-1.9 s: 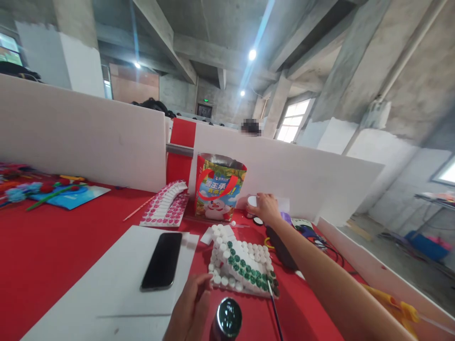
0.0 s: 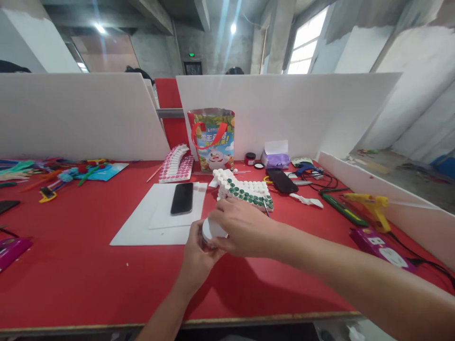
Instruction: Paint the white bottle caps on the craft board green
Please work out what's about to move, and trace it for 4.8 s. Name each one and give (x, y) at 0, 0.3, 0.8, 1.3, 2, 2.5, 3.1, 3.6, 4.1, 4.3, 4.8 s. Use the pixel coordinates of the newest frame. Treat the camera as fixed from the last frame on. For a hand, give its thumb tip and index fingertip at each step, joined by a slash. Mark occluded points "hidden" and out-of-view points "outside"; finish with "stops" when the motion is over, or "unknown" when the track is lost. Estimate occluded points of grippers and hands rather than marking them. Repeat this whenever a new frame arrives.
dark blue paint jar: (208, 242) (208, 241) (210, 240) (213, 238) (213, 224) (212, 215) (213, 213) stops
white jar lid: (212, 229) (212, 225) (213, 229) (216, 226) (276, 187) (287, 190) stops
left hand: (228, 243)/(212, 227) (229, 242)/(214, 226) (228, 242)/(212, 226) (230, 239)/(214, 222) (225, 232)/(210, 213) (224, 225)/(211, 206) (222, 222)/(214, 203) (224, 221)/(217, 202) stops
right hand: (214, 241)/(215, 225) (205, 238)/(218, 221) (214, 243)/(205, 221) (223, 234)/(206, 226) (272, 184)/(268, 188) (277, 182)/(271, 188) stops

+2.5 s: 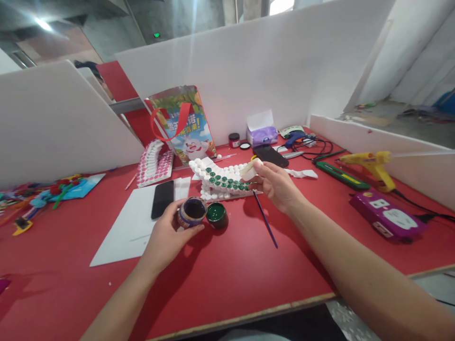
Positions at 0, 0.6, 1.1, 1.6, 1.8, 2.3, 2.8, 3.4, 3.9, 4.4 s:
dark blue paint jar: (192, 213) (194, 210) (195, 209) (195, 208) (195, 208) (196, 208) (197, 207) (194, 208) (188, 202) (196, 205)
white jar lid: (250, 170) (251, 171) (251, 171) (250, 171) (250, 171) (250, 172) (250, 171) (251, 172) (238, 170) (193, 195)
left hand: (205, 222)/(191, 202) (204, 219)/(193, 198) (205, 217)/(197, 197) (206, 216)/(197, 196) (206, 216)/(197, 196) (205, 217)/(197, 195) (205, 216)/(198, 195) (206, 218)/(194, 196) (203, 211)/(190, 194) (205, 208)/(196, 191)
right hand: (253, 161)/(252, 169) (253, 161)/(253, 170) (251, 160)/(253, 170) (252, 160)/(253, 171) (252, 161)/(253, 171) (252, 161)/(253, 171) (251, 161)/(252, 171) (251, 161)/(251, 171) (235, 169)/(233, 162) (199, 198)/(177, 197)

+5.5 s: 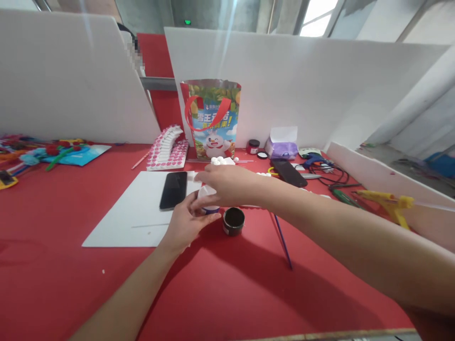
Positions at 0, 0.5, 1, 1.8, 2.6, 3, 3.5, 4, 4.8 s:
dark blue paint jar: (210, 207) (201, 208) (193, 211) hidden (242, 151) stops
white jar lid: (208, 194) (206, 196) (199, 196) hidden (241, 145) stops
blue paintbrush: (281, 235) (281, 235) (281, 235) (281, 235) (281, 235) (282, 235) (298, 175) (277, 191) (269, 191)
left hand: (222, 211)/(210, 198) (220, 209)/(206, 194) (213, 207)/(200, 189) (202, 202)/(207, 208) (212, 210)/(212, 193) (238, 232)/(226, 196) (240, 230)/(228, 197) (242, 233)/(233, 201) (241, 234)/(234, 203)
right hand: (199, 202)/(199, 188) (210, 209)/(197, 192) (204, 207)/(200, 191) (238, 149)/(239, 143) (292, 195)/(276, 192) (284, 233)/(272, 228) (289, 173)/(281, 186) (262, 197)/(258, 205) (257, 199)/(255, 206)

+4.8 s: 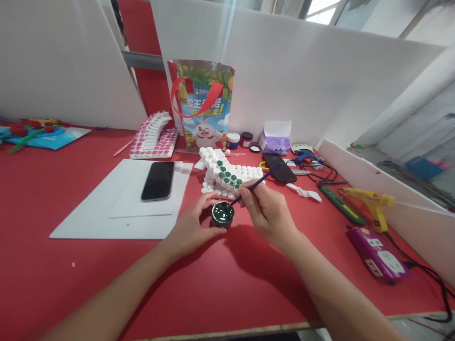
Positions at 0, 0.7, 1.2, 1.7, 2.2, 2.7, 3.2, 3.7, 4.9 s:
blue paintbrush: (256, 184) (256, 186) (255, 185) (255, 186) (257, 186) (266, 181) (265, 185) (266, 196) (276, 191)
right hand: (242, 192)/(241, 199) (243, 191)/(241, 200) (242, 190)/(241, 199) (243, 191)/(242, 201) (243, 190)/(242, 199) (255, 178)/(254, 195) (254, 182)/(255, 199) (253, 200)/(249, 205) (261, 193)/(257, 201)

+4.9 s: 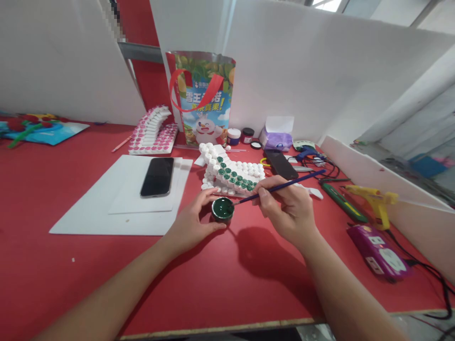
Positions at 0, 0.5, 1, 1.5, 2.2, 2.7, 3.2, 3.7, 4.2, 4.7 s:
blue paintbrush: (277, 188) (275, 182) (278, 184) (276, 188) (282, 194) (277, 179) (261, 189) (271, 184) (268, 190) (274, 188)
right hand: (262, 190)/(258, 198) (263, 180)/(264, 193) (263, 185)/(261, 196) (262, 193)/(260, 204) (267, 201)/(263, 203) (270, 177)/(272, 182) (261, 180)/(266, 190) (263, 184)/(266, 189) (260, 195)/(257, 196) (265, 194)/(263, 195)

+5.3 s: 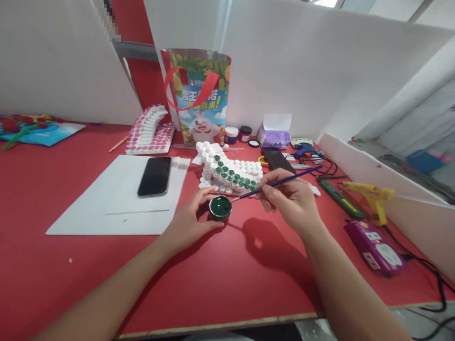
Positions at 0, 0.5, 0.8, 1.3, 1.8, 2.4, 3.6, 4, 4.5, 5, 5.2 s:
blue paintbrush: (274, 185) (274, 180) (274, 183) (284, 181) (281, 144) (255, 155) stops
left hand: (224, 222)/(216, 190) (225, 221)/(218, 190) (225, 222)/(218, 191) (224, 221)/(219, 191) (229, 219)/(223, 190) stops
right hand: (264, 188)/(263, 192) (261, 180)/(267, 187) (262, 185)/(263, 188) (272, 186)/(270, 185) (272, 138)/(276, 145) (242, 151)/(247, 158) stops

